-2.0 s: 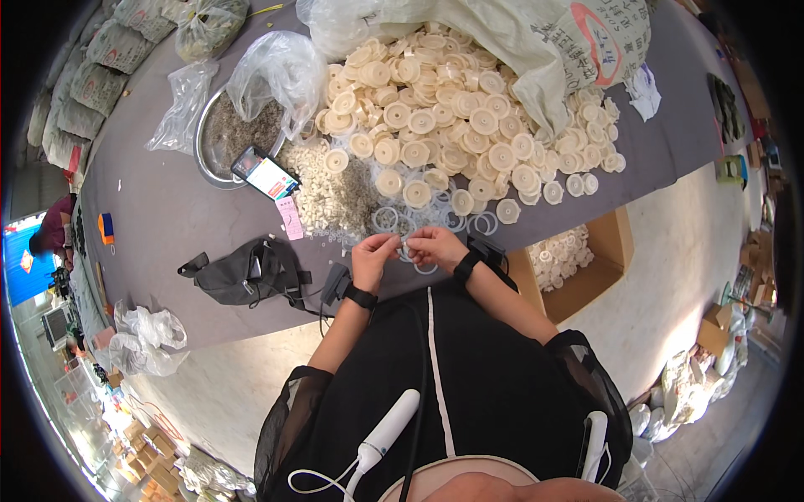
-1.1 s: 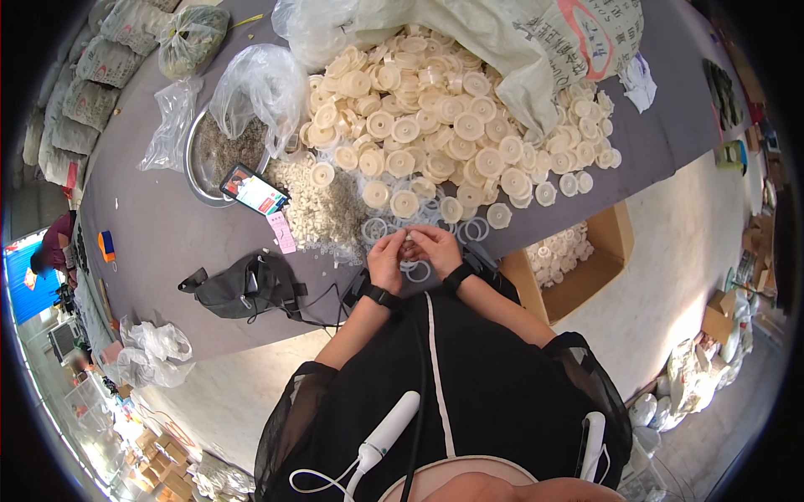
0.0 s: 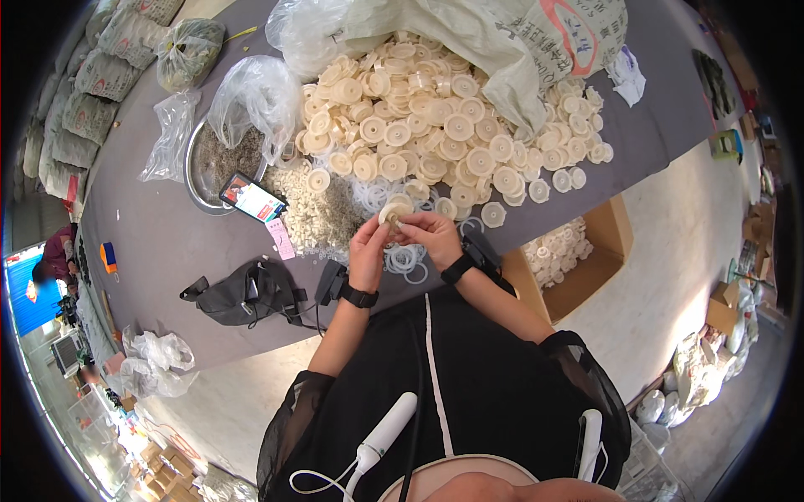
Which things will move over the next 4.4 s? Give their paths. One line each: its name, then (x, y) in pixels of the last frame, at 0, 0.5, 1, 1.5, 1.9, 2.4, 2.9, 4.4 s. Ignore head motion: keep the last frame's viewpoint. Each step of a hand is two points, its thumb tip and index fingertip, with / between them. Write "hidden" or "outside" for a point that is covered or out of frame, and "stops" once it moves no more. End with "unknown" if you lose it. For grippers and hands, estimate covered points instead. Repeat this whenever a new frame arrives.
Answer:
cream round plastic cap: (392, 215) (399, 228) (401, 239) (401, 234) (399, 238) (375, 274) (374, 283) hidden
left hand: (384, 226)/(389, 211) (387, 238)/(393, 224) (363, 244)/(375, 239) (319, 260)/(317, 259) (317, 265)/(316, 262) (363, 255)/(358, 250) (364, 275)/(366, 268) (326, 245)/(327, 243)
right hand: (405, 227)/(400, 218) (402, 233)/(401, 219) (403, 236)/(398, 234) (407, 231)/(401, 229) (404, 235)/(397, 230) (390, 270)/(385, 259) (391, 281)/(379, 271) (473, 147)/(447, 151)

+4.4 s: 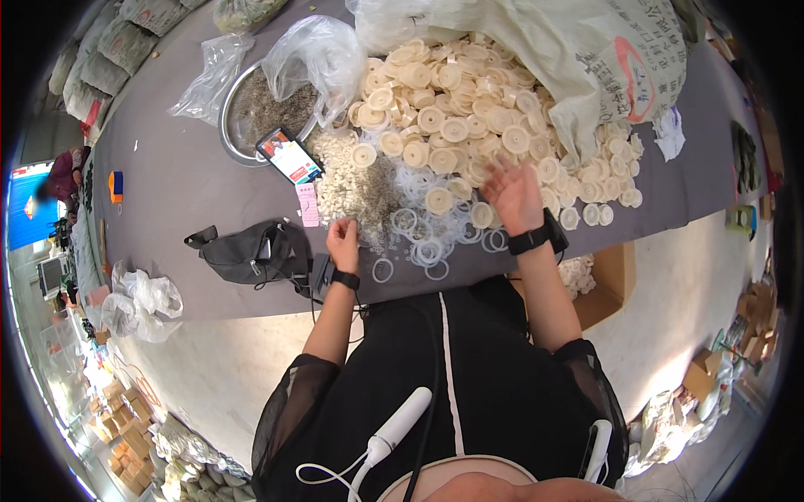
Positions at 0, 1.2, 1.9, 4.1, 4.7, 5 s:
small white plastic plug: hidden (438, 240) (448, 223) (438, 224) (464, 211) (477, 202)
left hand: (353, 222)/(353, 220) (409, 241)/(408, 234) (416, 210)/(411, 195) (429, 220)/(432, 213) (423, 172)/(416, 147) (423, 172)/(409, 149)
right hand: (528, 161)/(502, 159) (441, 235)/(437, 235) (451, 225)/(448, 219) (449, 226)/(440, 215) (473, 215)/(466, 209) (485, 206)/(477, 198)

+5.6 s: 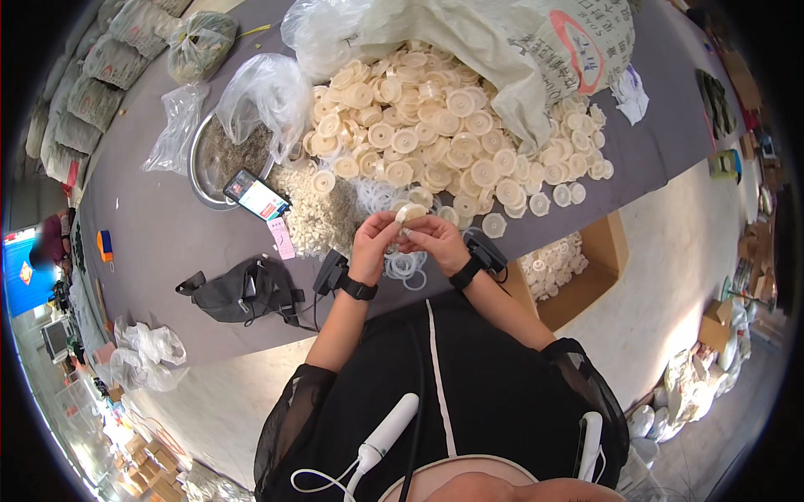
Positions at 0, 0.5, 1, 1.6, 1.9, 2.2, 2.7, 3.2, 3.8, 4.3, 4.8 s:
cream round plastic cap: (410, 215) (399, 224) (401, 233) (406, 237) (417, 231) (408, 238) (389, 265) (383, 278) stops
left hand: (394, 226)/(397, 215) (387, 234)/(385, 225) (388, 243)/(386, 234) (385, 247)/(387, 239) (317, 258)/(317, 260) (323, 258)/(322, 257) (339, 247)/(338, 245) (370, 268)/(373, 264) (375, 284)/(376, 271) (385, 300)/(378, 272) (390, 297)/(376, 271)
right hand: (413, 234)/(405, 225) (411, 238)/(405, 228) (407, 242)/(413, 221) (408, 236)/(403, 226) (419, 231)/(411, 225) (409, 238)/(404, 230) (395, 267)/(396, 257) (396, 278)/(386, 268) (396, 279)/(392, 267) stops

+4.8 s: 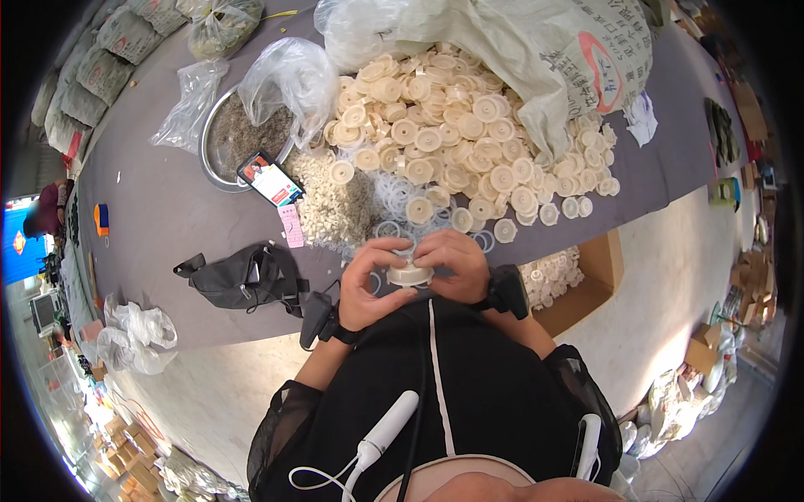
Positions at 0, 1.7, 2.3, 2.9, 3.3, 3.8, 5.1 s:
small white plastic plug: hidden hidden (406, 256) (410, 252) (413, 252) (399, 247) (402, 233)
left hand: (413, 290)/(402, 263) (349, 242)/(342, 242) (354, 240)/(349, 241) (348, 256)/(341, 250) (345, 246)/(340, 241) (374, 244)/(367, 244) (393, 235)/(405, 240)
right hand: (424, 272)/(424, 263) (431, 244)/(423, 246) (412, 252)/(405, 252) (414, 251)/(407, 250) (420, 249)/(412, 248) (405, 248)/(400, 246) (411, 234)/(406, 231)

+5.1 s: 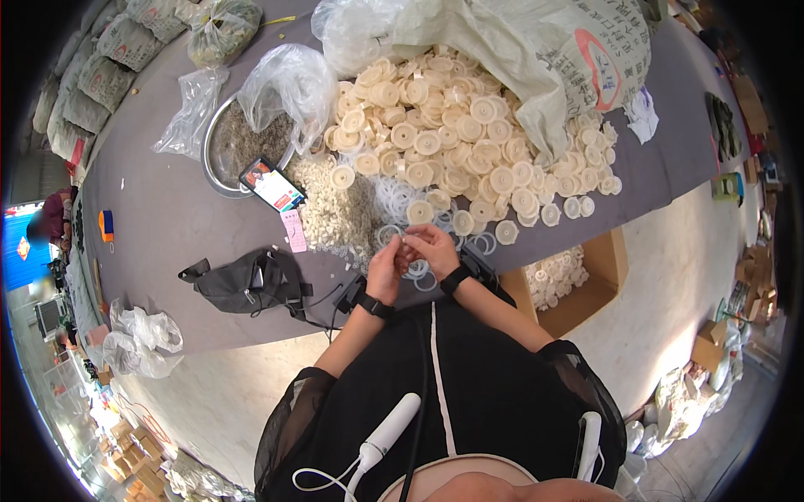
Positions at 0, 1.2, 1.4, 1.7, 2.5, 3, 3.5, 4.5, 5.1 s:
cream round plastic cap: (367, 163) (376, 154) (412, 184) (422, 200) (415, 224) (408, 235) (412, 240) (408, 245) (402, 236)
small white plastic plug: (403, 236) (450, 204) (435, 200) (424, 208) hidden hidden hidden hidden hidden
left hand: (394, 238)/(406, 243) (385, 150)/(383, 143) (406, 179)/(401, 174) (416, 204)/(408, 201) (408, 234)/(401, 218) (397, 240)/(394, 226) (403, 248)/(403, 233) (402, 253)/(400, 239) (394, 248)/(392, 235)
right hand: (411, 237)/(407, 234) (459, 205)/(452, 198) (443, 205)/(436, 195) (435, 213)/(429, 202) (417, 231)/(417, 213) (409, 238)/(406, 226) (412, 243)/(405, 233) (406, 249)/(399, 239) (409, 250)/(408, 240)

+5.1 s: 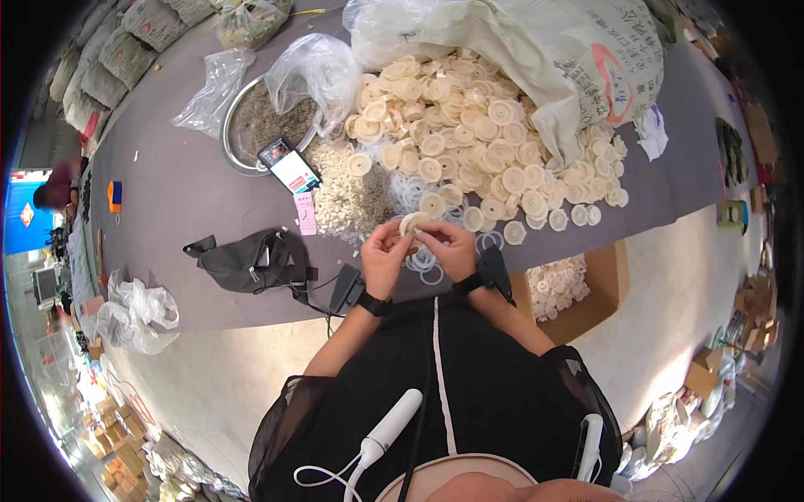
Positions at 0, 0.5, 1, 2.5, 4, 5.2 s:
cream round plastic cap: (415, 226) (419, 232) (424, 238) (415, 248) (413, 249) hidden
left hand: (407, 234)/(406, 222) (411, 241)/(411, 227) (408, 246)/(408, 231) (404, 246)/(407, 242) (413, 252)/(419, 241) (347, 233)/(347, 232)
right hand: (421, 238)/(421, 228) (424, 239)/(423, 225) (426, 238)/(424, 231) (422, 252)/(424, 238) (420, 254)/(423, 245) (529, 147)/(511, 142)

